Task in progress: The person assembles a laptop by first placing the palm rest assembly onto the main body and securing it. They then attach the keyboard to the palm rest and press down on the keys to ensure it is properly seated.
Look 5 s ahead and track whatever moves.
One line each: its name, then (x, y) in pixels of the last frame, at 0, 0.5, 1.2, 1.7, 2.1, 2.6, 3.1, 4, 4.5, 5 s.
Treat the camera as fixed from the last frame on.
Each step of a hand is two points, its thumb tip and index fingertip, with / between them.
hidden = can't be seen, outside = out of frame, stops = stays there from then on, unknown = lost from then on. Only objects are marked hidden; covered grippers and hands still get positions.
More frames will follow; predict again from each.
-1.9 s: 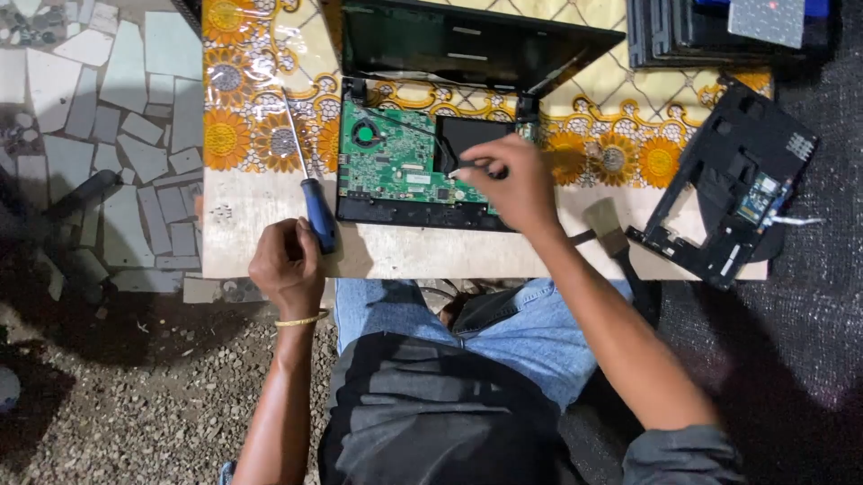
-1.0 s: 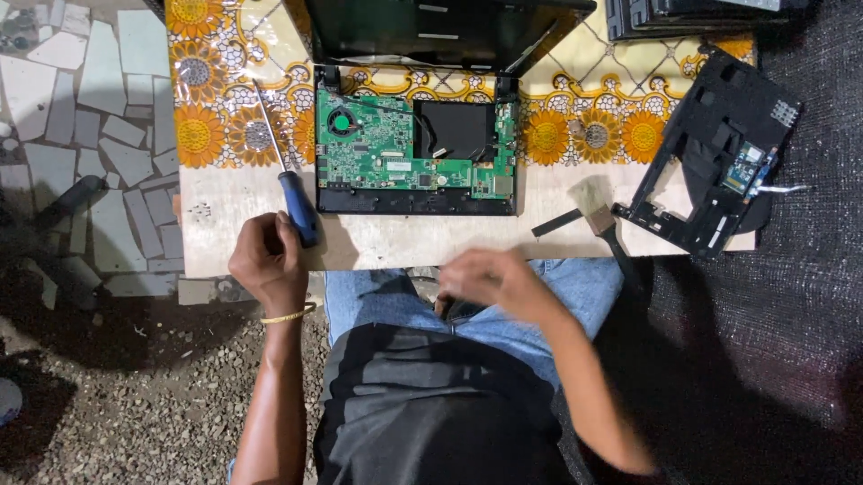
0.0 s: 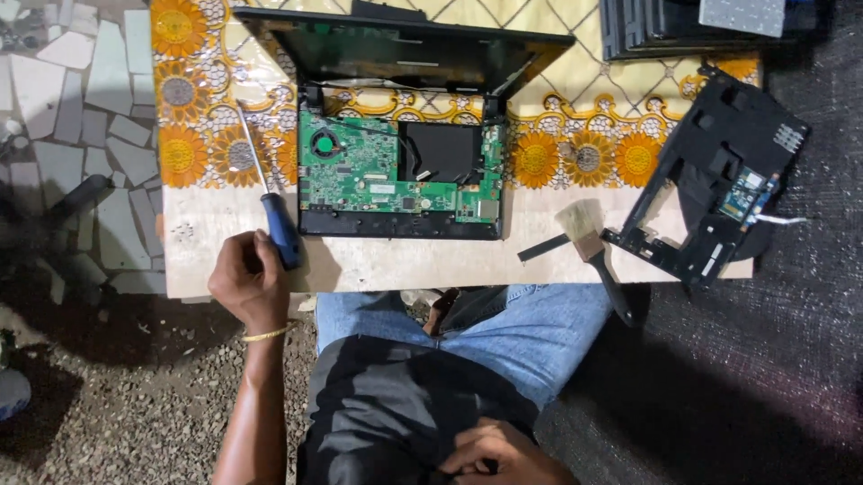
small metal bracket: hidden hidden (579, 151) (573, 150) (571, 154) (567, 155) (566, 153) (565, 153) (563, 160) (561, 160)
right hand: (450, 480)/(438, 472) (642, 474)/(611, 472) (577, 155)/(596, 131) (570, 160)/(578, 147) (566, 163)/(574, 151) (560, 166)/(572, 154) (563, 165)/(573, 155) (567, 162)/(571, 152) (580, 160)/(574, 150) (575, 149)/(575, 137)

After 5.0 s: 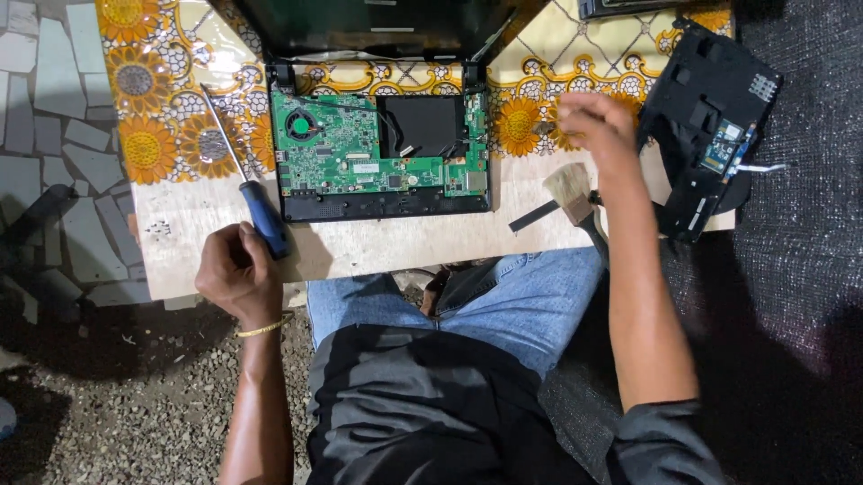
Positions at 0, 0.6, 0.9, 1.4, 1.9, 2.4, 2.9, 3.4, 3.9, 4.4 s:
black laptop palm rest: (703, 129) (703, 129) (703, 129) (703, 129) (703, 129) (701, 121) (772, 170) (695, 243) (661, 246) (491, 252)
left hand: (239, 227)/(244, 236) (239, 228)/(245, 237) (240, 228)/(247, 233) (239, 227)/(243, 234) (238, 229)/(244, 236) (238, 227)/(246, 235) (233, 224)/(221, 224) (502, 329)/(507, 286) (472, 285)/(504, 265) (368, 258)/(376, 232)
right hand: (556, 113)/(556, 101) (642, 159)/(647, 144) (718, 233)/(708, 228) (691, 216)/(678, 210) (682, 235)/(666, 238) (717, 224)/(709, 234) (808, 265)/(800, 268) (674, 347)/(674, 337) (514, 349)/(563, 268) (638, 276)/(593, 229)

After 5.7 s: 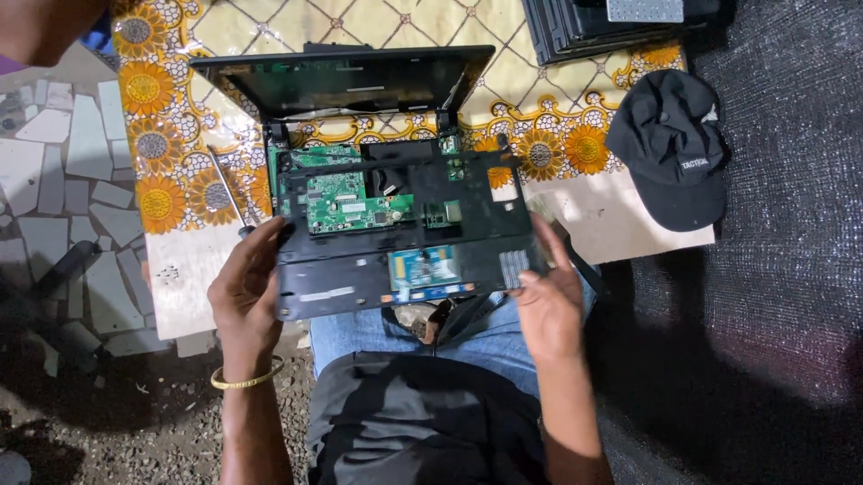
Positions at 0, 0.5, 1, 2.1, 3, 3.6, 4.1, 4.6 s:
black laptop palm rest: (407, 232) (579, 260) (436, 293) (366, 210) (371, 192) (361, 170) (359, 169) (364, 182)
left hand: (292, 257)/(281, 222) (404, 312)/(422, 287) (395, 441)/outside (255, 253)/(260, 262) (270, 250)/(251, 220) (267, 223)/(233, 188) (266, 217)/(234, 184) (279, 241)/(250, 207)
right hand: (524, 273)/(541, 214) (711, 276)/(685, 227) (361, 392)/(406, 393) (490, 251)/(485, 226) (492, 207)/(488, 187) (500, 195)/(490, 167) (484, 202)/(489, 166) (476, 222)/(483, 185)

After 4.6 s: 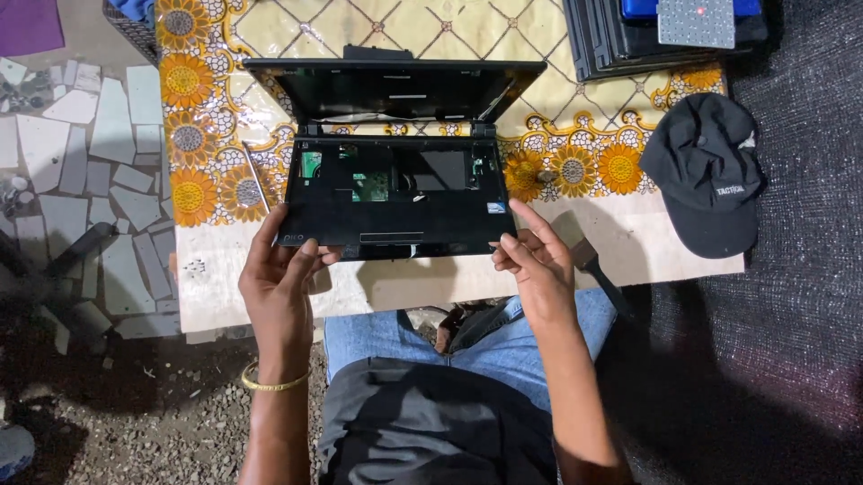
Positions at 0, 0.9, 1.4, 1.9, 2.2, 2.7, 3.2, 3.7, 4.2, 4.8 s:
blue-handled screwdriver: (264, 199) (264, 199) (296, 220) (268, 226) (260, 226) (279, 221) stops
left hand: (309, 246)/(282, 210) (324, 265)/(302, 225) (318, 264)/(298, 226) (270, 270)/(258, 269) (274, 266)/(252, 253) (379, 268)/(354, 219) (394, 263)/(357, 212) (392, 260)/(364, 218) (382, 262)/(369, 231) (378, 260)/(366, 233)
right hand: (506, 240)/(515, 202) (489, 255)/(505, 219) (488, 254)/(503, 223) (488, 255)/(501, 225) (486, 252)/(500, 226) (483, 254)/(500, 230) (481, 252)/(499, 234) (483, 251)/(499, 238) (483, 270)/(463, 270) (415, 259)/(411, 241)

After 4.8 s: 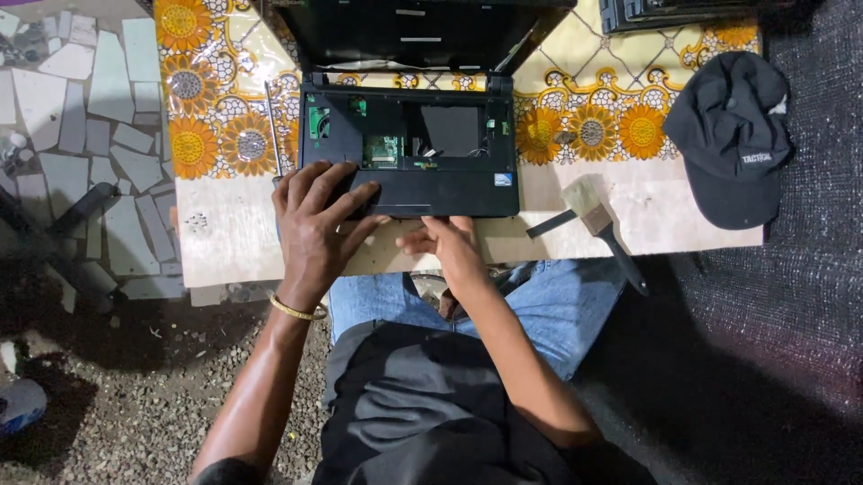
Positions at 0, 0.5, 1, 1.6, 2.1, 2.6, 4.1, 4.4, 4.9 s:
left hand: (387, 216)/(375, 187) (390, 215)/(377, 186) (387, 218)/(377, 192) (389, 218)/(377, 185) (387, 217)/(380, 187) (384, 216)/(375, 186) (330, 141)/(309, 111) (338, 146)/(314, 111) (349, 151)/(328, 124)
right hand: (423, 219)/(420, 201) (459, 237)/(461, 207) (512, 214)/(518, 207) (505, 204)/(518, 174) (522, 191)/(521, 164) (506, 84)/(510, 77) (512, 78)/(511, 77) (513, 83)/(514, 75) (480, 173)/(494, 135)

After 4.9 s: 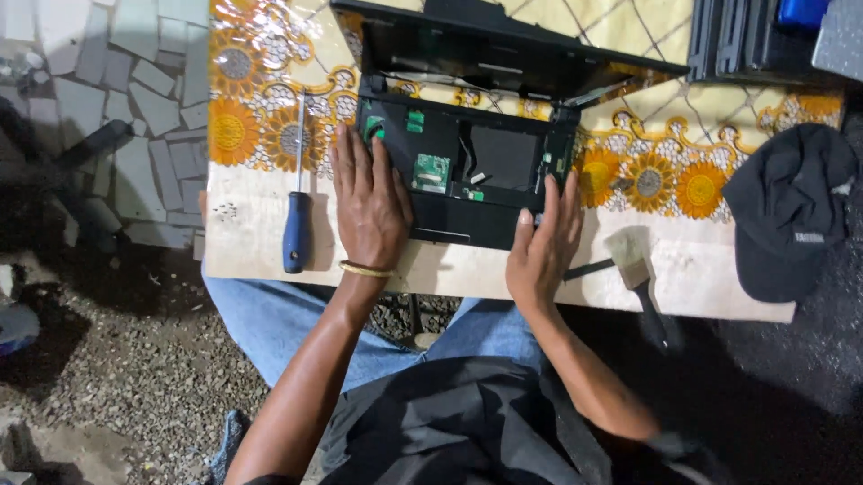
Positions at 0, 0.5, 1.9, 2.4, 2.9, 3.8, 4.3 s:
left hand: (395, 168)/(377, 136) (442, 175)/(393, 120) (397, 236)/(377, 199) (366, 220)/(358, 197) (335, 253)/(332, 213) (435, 221)/(384, 173) (425, 232)/(423, 194)
right hand: (525, 212)/(548, 175) (462, 236)/(546, 174) (465, 252)/(512, 187) (470, 251)/(506, 197) (466, 247)/(495, 196) (444, 239)/(495, 189) (450, 240)/(469, 197)

